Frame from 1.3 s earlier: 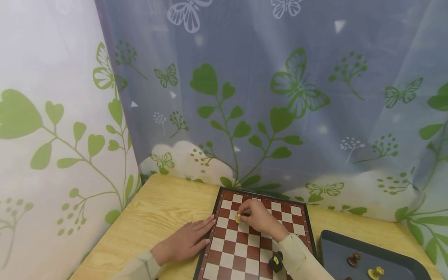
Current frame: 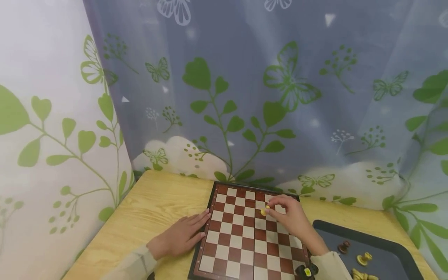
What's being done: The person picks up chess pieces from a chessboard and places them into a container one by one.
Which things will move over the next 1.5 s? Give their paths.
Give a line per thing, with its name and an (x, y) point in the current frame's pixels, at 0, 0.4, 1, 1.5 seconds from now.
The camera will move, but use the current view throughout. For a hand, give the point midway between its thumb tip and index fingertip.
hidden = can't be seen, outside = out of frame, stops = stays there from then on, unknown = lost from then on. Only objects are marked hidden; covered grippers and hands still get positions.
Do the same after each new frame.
small yellow chess piece: (265, 212) (284, 223) (319, 239) (341, 248)
right hand: (263, 206) (281, 216) (312, 231) (333, 239)

